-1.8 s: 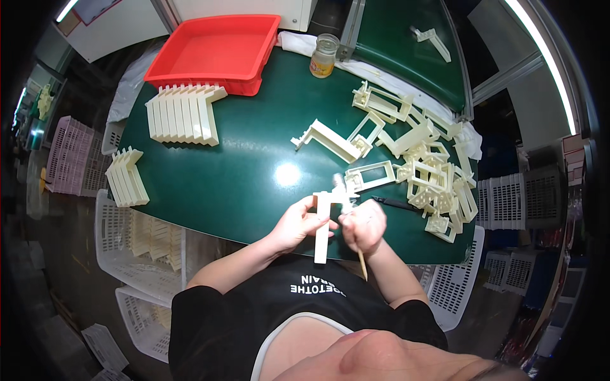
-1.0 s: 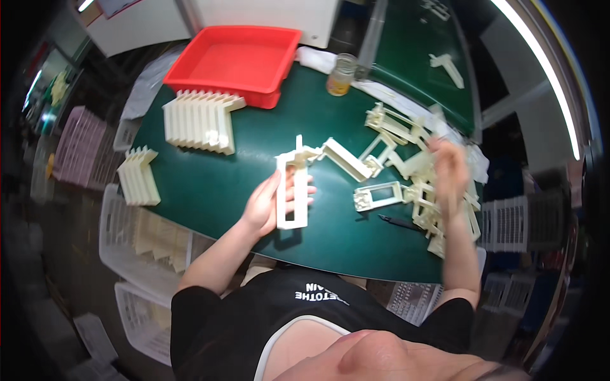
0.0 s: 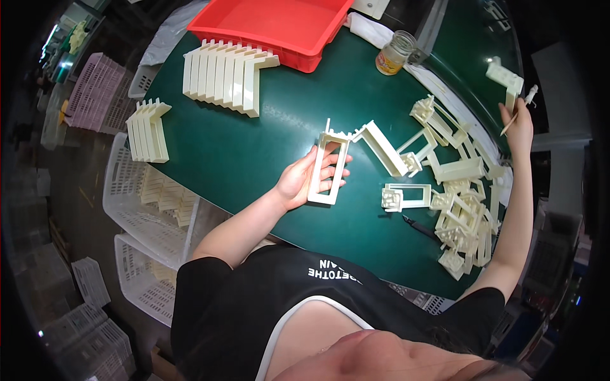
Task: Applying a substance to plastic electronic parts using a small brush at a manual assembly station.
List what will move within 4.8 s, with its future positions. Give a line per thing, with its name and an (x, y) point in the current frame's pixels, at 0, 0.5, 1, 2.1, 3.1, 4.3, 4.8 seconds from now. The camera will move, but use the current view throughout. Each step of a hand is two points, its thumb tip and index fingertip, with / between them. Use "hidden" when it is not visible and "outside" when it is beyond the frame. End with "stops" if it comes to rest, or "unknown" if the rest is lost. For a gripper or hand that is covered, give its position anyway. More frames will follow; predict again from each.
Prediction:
cloth-tipped wooden brush: (519, 111) (413, 250) (383, 245) (362, 227) (366, 232) (362, 248) (358, 265)
cream plastic frame part: (329, 167) (110, 109) (144, 137) (138, 138) stops
cream plastic frame part: (508, 83) (369, 275) (355, 268) (333, 211) (334, 216) (340, 217) (341, 219)
left hand: (314, 145)/(341, 144) (98, 115)/(107, 107) (145, 131)/(134, 118) (326, 189)/(348, 199) (329, 189)/(349, 206) (333, 192)/(353, 182) (327, 188)/(349, 203)
right hand: (504, 105)/(512, 107) (393, 249)/(396, 253) (367, 244)/(366, 242) (355, 210)/(348, 224) (360, 207)/(352, 222) (352, 228)/(353, 240) (340, 248)/(342, 258)

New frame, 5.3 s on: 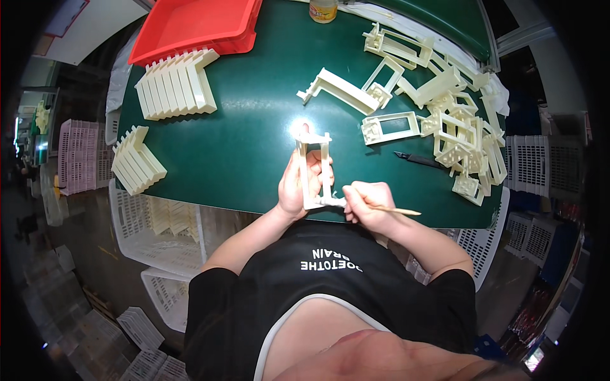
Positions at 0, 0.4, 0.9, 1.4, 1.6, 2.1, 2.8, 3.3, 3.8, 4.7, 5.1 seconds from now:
cloth-tipped wooden brush: (367, 207) (368, 205) (355, 215) (360, 207) (368, 200) (366, 205) (413, 173) (416, 41) (407, 38) (368, 177) (397, 180)
cream plastic frame part: (315, 171) (314, 171) (312, 171) (318, 169) (322, 171) (322, 166) (315, 164) (146, 95) (145, 100) (137, 101) (137, 101)
cream plastic frame part: (391, 50) (391, 50) (391, 50) (391, 50) (391, 50) (391, 50) (391, 50) (391, 50) (390, 46) (335, 181) (325, 170)
left hand: (291, 152)/(318, 148) (289, 151)/(319, 148) (294, 154)/(318, 141) (295, 150)/(317, 139) (305, 155)/(317, 137) (305, 148)/(312, 127) (296, 145)/(320, 138) (135, 106)/(156, 85) (141, 94)/(143, 101) (319, 151)/(341, 137) (319, 144)/(342, 136)
right hand: (345, 189)/(349, 209) (345, 188)/(348, 208) (333, 200)/(341, 213) (334, 193)/(335, 208) (347, 185)/(356, 206) (343, 186)/(349, 206) (413, 154)/(402, 170) (401, 47)/(399, 32) (400, 46)/(396, 31) (350, 178)/(355, 172) (398, 172)/(388, 158)

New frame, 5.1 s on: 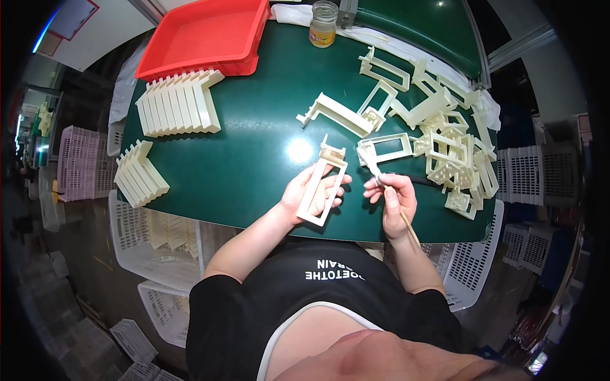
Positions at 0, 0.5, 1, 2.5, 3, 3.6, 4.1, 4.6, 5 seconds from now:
cloth-tipped wooden brush: (391, 197) (378, 201) (355, 225) (372, 222) (366, 235) (365, 227) (368, 226) (373, 187) (368, 204)
cream plastic frame part: (322, 189) (322, 190) (323, 189) (323, 186) (328, 190) (331, 189) (331, 186) (338, 191) (336, 196)
left hand: (317, 163)/(339, 156) (313, 163)/(334, 150) (312, 162)/(332, 151) (302, 163)/(315, 145) (307, 168)/(319, 150) (315, 163)/(325, 147) (313, 158)/(327, 147) (327, 170)/(331, 153) (340, 196)/(334, 159)
right hand: (392, 189)/(382, 177) (374, 195)/(368, 191) (327, 211)/(334, 220) (349, 207)/(351, 220) (344, 223)/(354, 228) (346, 212)/(352, 217) (343, 210)/(350, 216) (373, 189)/(370, 182) (359, 190)/(360, 185)

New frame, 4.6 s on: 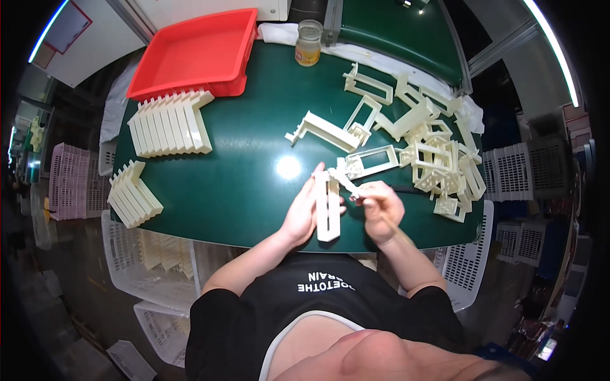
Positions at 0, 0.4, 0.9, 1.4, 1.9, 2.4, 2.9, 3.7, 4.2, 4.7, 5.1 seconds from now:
cloth-tipped wooden brush: (362, 198) (358, 215) (373, 206) (352, 190) (322, 222) (332, 228) (335, 218) (375, 201) (353, 214) (343, 218) (344, 216)
cream plastic frame part: (328, 204) (327, 209) (310, 197) (285, 188) (287, 187) (286, 190) (285, 189) (287, 191) (228, 197) (117, 195) (94, 142)
left hand: (317, 185)/(320, 168) (331, 209)/(323, 174) (305, 208)/(297, 170) (265, 175)/(293, 163) (265, 178)/(282, 161) (265, 184)/(277, 166) (263, 186)/(268, 164) (268, 179)/(287, 165) (200, 190)/(220, 173) (110, 198)/(112, 195) (91, 138)/(86, 138)
right hand: (362, 200)/(359, 194) (349, 202)/(350, 196) (371, 205)/(368, 208) (341, 200)/(338, 184) (300, 225)/(294, 220) (307, 230)/(304, 225) (306, 220)/(311, 221) (364, 219)/(359, 211) (351, 206)/(344, 210) (333, 213)/(333, 218) (333, 212)/(333, 217)

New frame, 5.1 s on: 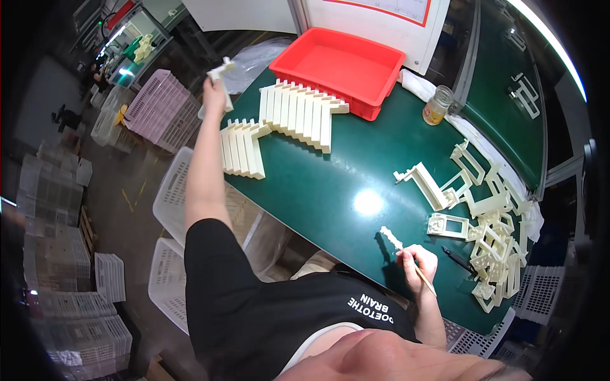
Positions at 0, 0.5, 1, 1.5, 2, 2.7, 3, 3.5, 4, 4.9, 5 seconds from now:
cloth-tipped wooden brush: (410, 260) (467, 240) (489, 172) (478, 148) (442, 258) (410, 261) (412, 258) (412, 264) stops
cream plastic frame part: (219, 86) (270, 97) (264, 100) stops
cream plastic frame part: (468, 163) (468, 163) (468, 163) (467, 136) (387, 223) (384, 240) (386, 241) stops
left hand: (217, 81)/(211, 79) (276, 95)/(277, 83) (403, 242)/(419, 233) (397, 226)/(407, 206) (381, 201)/(406, 211) (385, 217)/(402, 230) (386, 219)/(400, 247) (388, 224)/(404, 220) (390, 230)/(406, 233) (387, 225)/(402, 226) (387, 225)/(401, 221)
right hand: (404, 252)/(401, 257) (444, 246)/(455, 238) (476, 178)/(479, 170) (467, 154)/(469, 153) (449, 265)/(439, 244) (406, 244)/(399, 257) (410, 242)/(406, 251) (412, 250)/(407, 260) (409, 253)/(409, 261) (409, 253)/(403, 263) (410, 252)/(404, 263)

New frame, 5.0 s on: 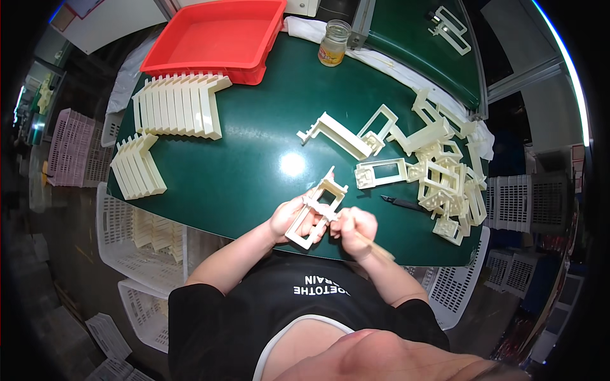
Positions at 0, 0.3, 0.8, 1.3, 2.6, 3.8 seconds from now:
cloth-tipped wooden brush: (348, 229) (340, 235) (343, 238) (365, 230) (364, 233) (351, 238)
cream plastic frame part: (316, 213) (314, 210) (312, 205) (319, 197) (309, 200) (312, 221)
left hand: (308, 193)/(326, 182) (306, 187)/(333, 200) (301, 181)/(326, 179) (317, 198)/(307, 163) (297, 178)/(322, 176) (309, 205)/(334, 211)
right hand: (342, 218)/(341, 230) (332, 221)/(332, 239) (321, 222)/(324, 240) (363, 203)/(349, 220) (363, 227)/(359, 233) (339, 226)/(339, 238)

